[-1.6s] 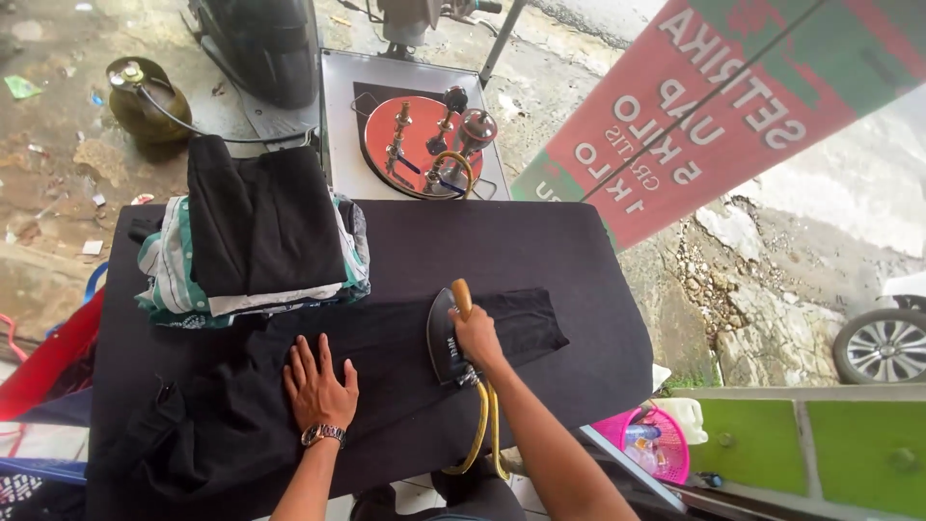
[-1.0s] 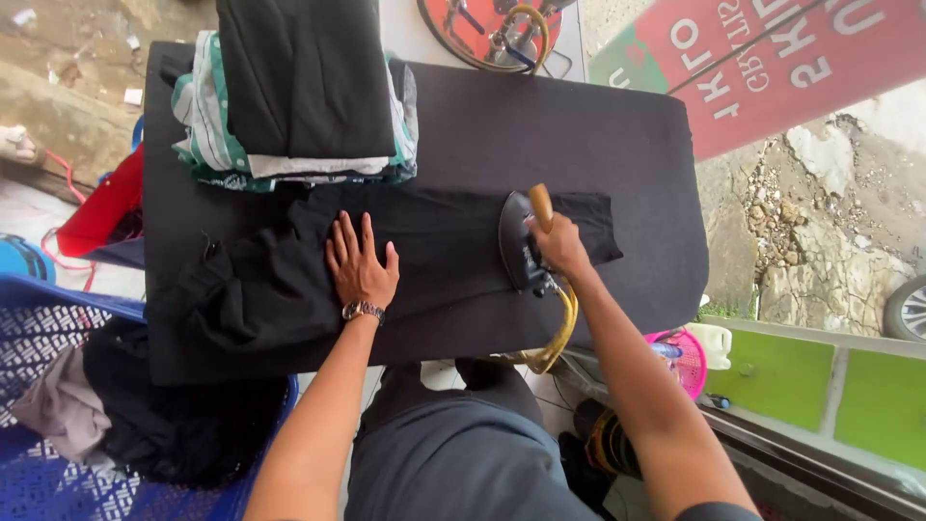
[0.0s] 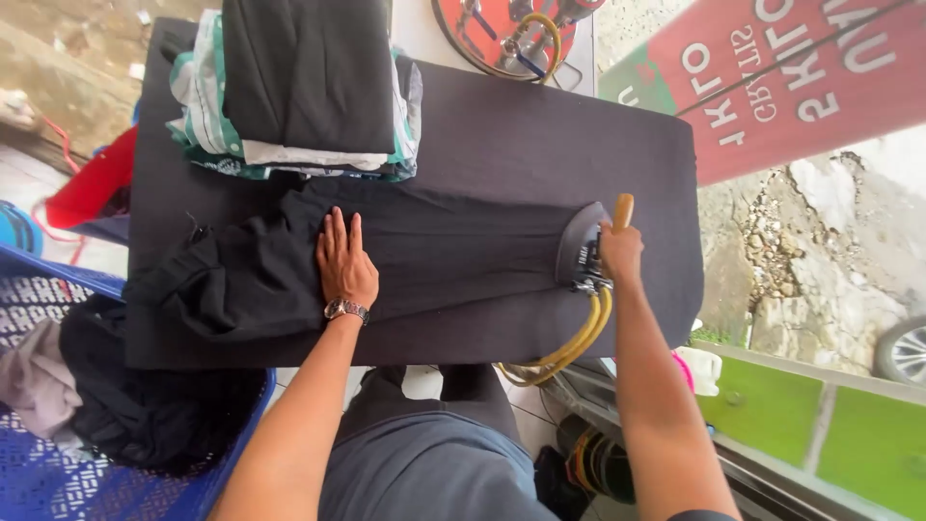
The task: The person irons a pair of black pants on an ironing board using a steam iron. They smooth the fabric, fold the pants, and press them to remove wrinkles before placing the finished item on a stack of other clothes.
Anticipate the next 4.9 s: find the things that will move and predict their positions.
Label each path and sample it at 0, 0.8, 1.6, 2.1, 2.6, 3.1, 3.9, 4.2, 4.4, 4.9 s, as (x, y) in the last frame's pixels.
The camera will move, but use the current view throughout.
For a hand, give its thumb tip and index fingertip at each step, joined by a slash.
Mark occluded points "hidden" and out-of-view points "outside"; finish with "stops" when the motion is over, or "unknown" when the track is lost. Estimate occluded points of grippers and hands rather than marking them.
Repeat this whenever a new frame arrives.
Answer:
steam iron with wooden handle: (587, 246) (643, 265) (634, 265) (633, 265) (635, 266) (637, 263) (482, 263) (480, 247) (483, 261) (484, 258)
black pants: (373, 260) (392, 251) (414, 256) (418, 260) (407, 262) (401, 260) (385, 265) stops
left hand: (356, 248)/(356, 214) (559, 276)/(548, 239) (418, 246)/(420, 244) (380, 268)/(389, 256) (325, 268)/(324, 247) (476, 265)/(467, 239) (375, 226)/(357, 202) (378, 230)/(347, 196) (381, 229)/(367, 197) (404, 258)/(387, 221)
right hand: (600, 223)/(611, 235) (652, 246)/(661, 260) (650, 249)/(653, 259) (650, 249)/(654, 258) (653, 250)/(653, 260) (655, 248)/(656, 259) (477, 249)/(491, 249) (478, 227)/(486, 229) (484, 241)/(494, 249) (492, 235)/(496, 247)

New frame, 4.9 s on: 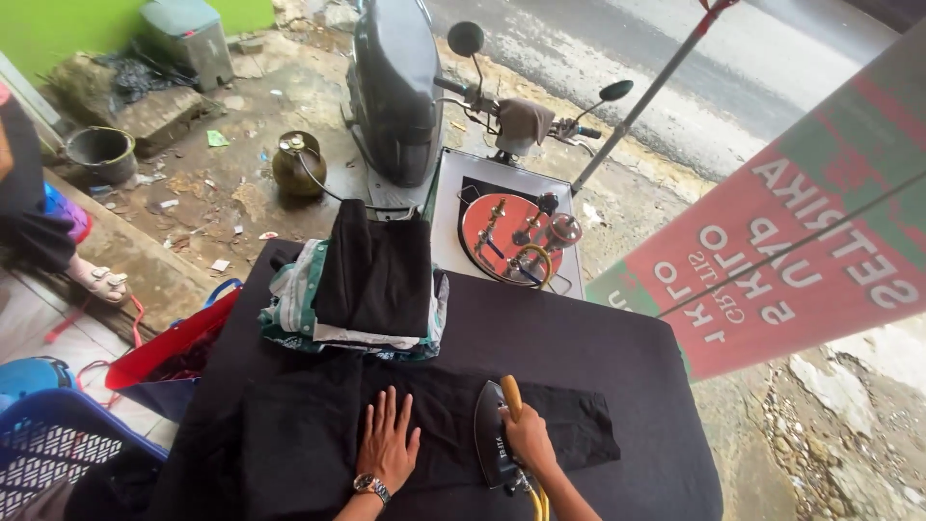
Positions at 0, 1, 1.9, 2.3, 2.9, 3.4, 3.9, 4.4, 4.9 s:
steam iron with wooden handle: (496, 431) (490, 421) (545, 451) (543, 439) (460, 428) (604, 433) (518, 445) (442, 432) (406, 449)
black pants: (405, 427) (404, 424) (401, 424) (399, 427) (393, 422) (399, 420) (400, 430) (382, 431) (403, 409)
left hand: (421, 428)/(411, 391) (415, 429)/(407, 392) (389, 404)/(376, 373) (391, 401)/(376, 370) (382, 400)/(376, 370) (379, 402)/(374, 373) (427, 505)/(421, 464) (356, 480)/(356, 494) (343, 485)/(332, 499)
right hand: (503, 408)/(508, 421) (497, 399)/(506, 411) (555, 431)/(561, 442) (548, 420)/(554, 427) (446, 418)/(460, 421) (612, 412)/(621, 425) (509, 435)/(517, 434) (434, 426)/(447, 422) (384, 454)/(393, 443)

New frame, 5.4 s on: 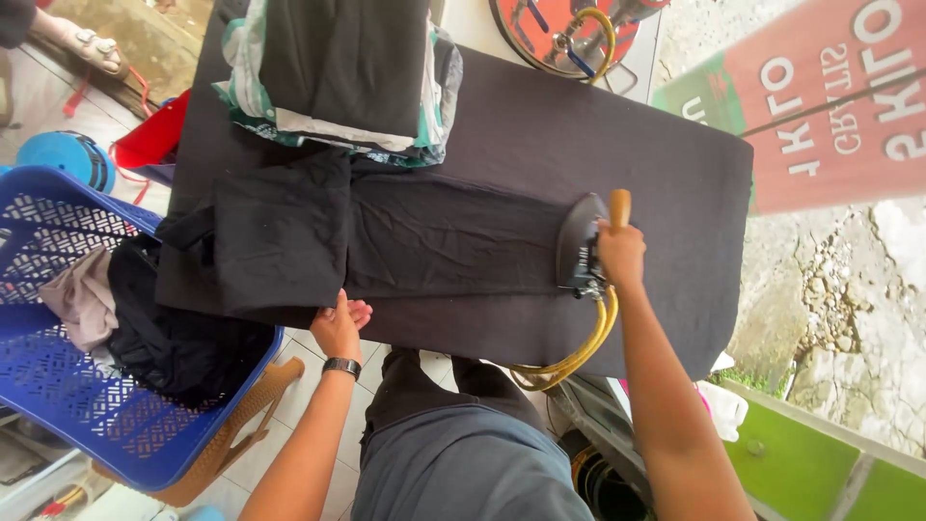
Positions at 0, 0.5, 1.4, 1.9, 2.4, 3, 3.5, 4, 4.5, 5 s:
steam iron with wooden handle: (587, 243) (580, 263) (682, 293) (686, 296) (683, 298) (642, 296) (589, 255) (537, 285) (490, 254) (603, 276)
black pants: (391, 236) (405, 234) (396, 234) (446, 255) (451, 253) (434, 257) (435, 259) (443, 259) (431, 257) (429, 255)
left hand: (341, 289)/(355, 302) (462, 245)/(457, 210) (617, 274)/(633, 246) (680, 303)/(689, 278) (519, 263)/(516, 228) (553, 281)/(562, 253) (440, 243)/(424, 209) (439, 238)/(429, 205) (432, 235)/(430, 206) (432, 234)/(429, 203)
right hand: (598, 224)/(607, 237) (588, 245)/(595, 257) (701, 279)/(700, 294) (701, 285)/(701, 298) (702, 286)/(703, 300) (652, 289)/(657, 308) (601, 239)/(609, 249) (540, 280)/(555, 292) (497, 234)/(506, 243) (618, 261)/(627, 274)

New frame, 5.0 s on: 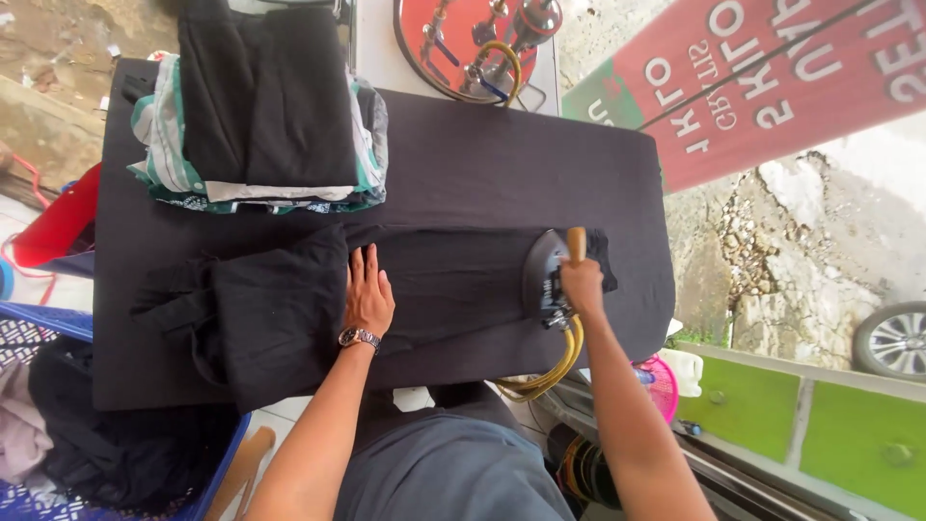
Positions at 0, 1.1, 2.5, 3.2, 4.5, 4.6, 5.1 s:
steam iron with wooden handle: (551, 276) (594, 267) (376, 332) (557, 263) (600, 280) (592, 279) (567, 282)
black pants: (383, 292) (393, 293) (387, 277) (386, 293) (401, 285) (410, 284) (388, 289)
left hand: (382, 271)/(373, 242) (404, 322)/(389, 294) (269, 300)/(260, 291) (401, 288)/(387, 255) (352, 283)/(341, 288) (431, 274)/(420, 279) (292, 309)/(239, 305)
right hand: (561, 260)/(571, 270) (607, 244)/(612, 256) (369, 349)/(377, 337) (567, 246)/(574, 254) (611, 269)/(615, 284) (602, 269)/(607, 287) (575, 272)/(582, 286)

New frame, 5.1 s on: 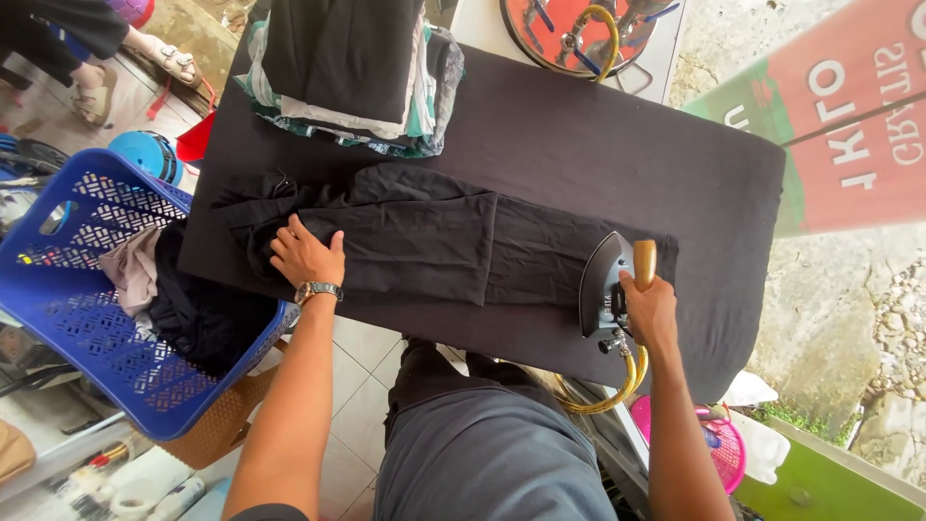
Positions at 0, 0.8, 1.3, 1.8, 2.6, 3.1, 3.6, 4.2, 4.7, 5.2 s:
steam iron with wooden handle: (611, 285) (688, 349) (613, 278) (550, 271) (457, 250) (453, 256) (456, 258) (419, 255) (375, 255) (509, 254)
black pants: (427, 243) (442, 239) (435, 245) (441, 252) (401, 241) (418, 245) (386, 239) (384, 236) (384, 221) (392, 243)
left hand: (338, 236)/(294, 219) (683, 269)/(664, 266) (530, 308)/(543, 281) (370, 235)/(367, 214) (252, 217)/(251, 189) (270, 192)/(275, 195) (218, 192)/(229, 214) (272, 264)/(264, 286) (243, 247)/(220, 243) (265, 186)/(241, 162)
right hand: (621, 277)/(627, 295) (707, 348)/(702, 371) (623, 269)/(632, 283) (552, 258)/(565, 268) (450, 244)/(469, 248) (448, 247)/(466, 255) (454, 253)/(477, 262) (414, 249)/(438, 254) (361, 254)/(387, 256) (513, 241)/(525, 255)

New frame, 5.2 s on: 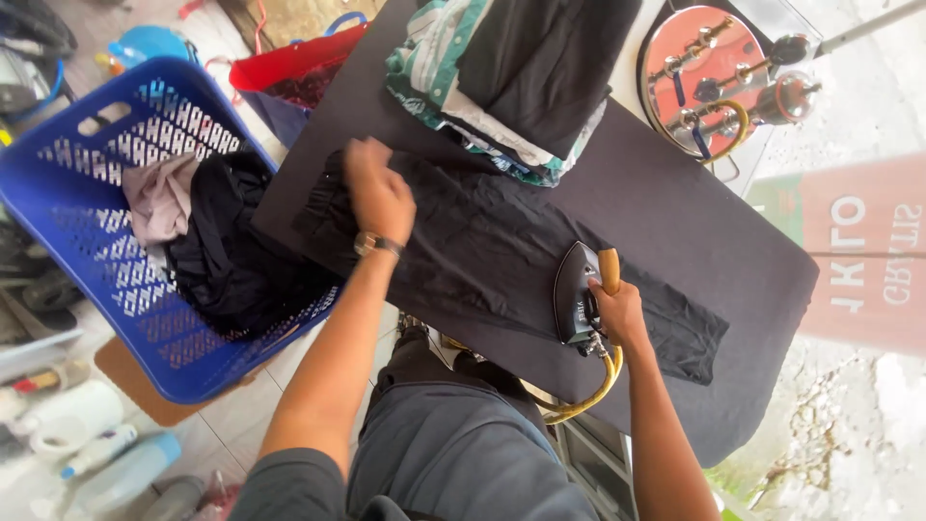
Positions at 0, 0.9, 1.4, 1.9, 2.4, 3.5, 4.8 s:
steam iron with wooden handle: (582, 294) (660, 316) (682, 339) (708, 370) (724, 394) (717, 399) (584, 321)
black pants: (499, 260) (536, 262) (514, 263) (518, 266) (504, 262) (522, 267) (486, 266)
left hand: (384, 165)/(375, 136) (477, 259)/(482, 248) (484, 244)/(469, 207) (629, 382)/(648, 349) (667, 362)/(700, 354) (538, 300)/(540, 279) (482, 250)/(463, 254)
right hand: (591, 284)/(597, 299) (666, 301)/(666, 311) (704, 332)/(701, 341) (733, 364)/(725, 379) (747, 392)/(736, 403) (739, 397)/(729, 408) (579, 315)/(581, 318)

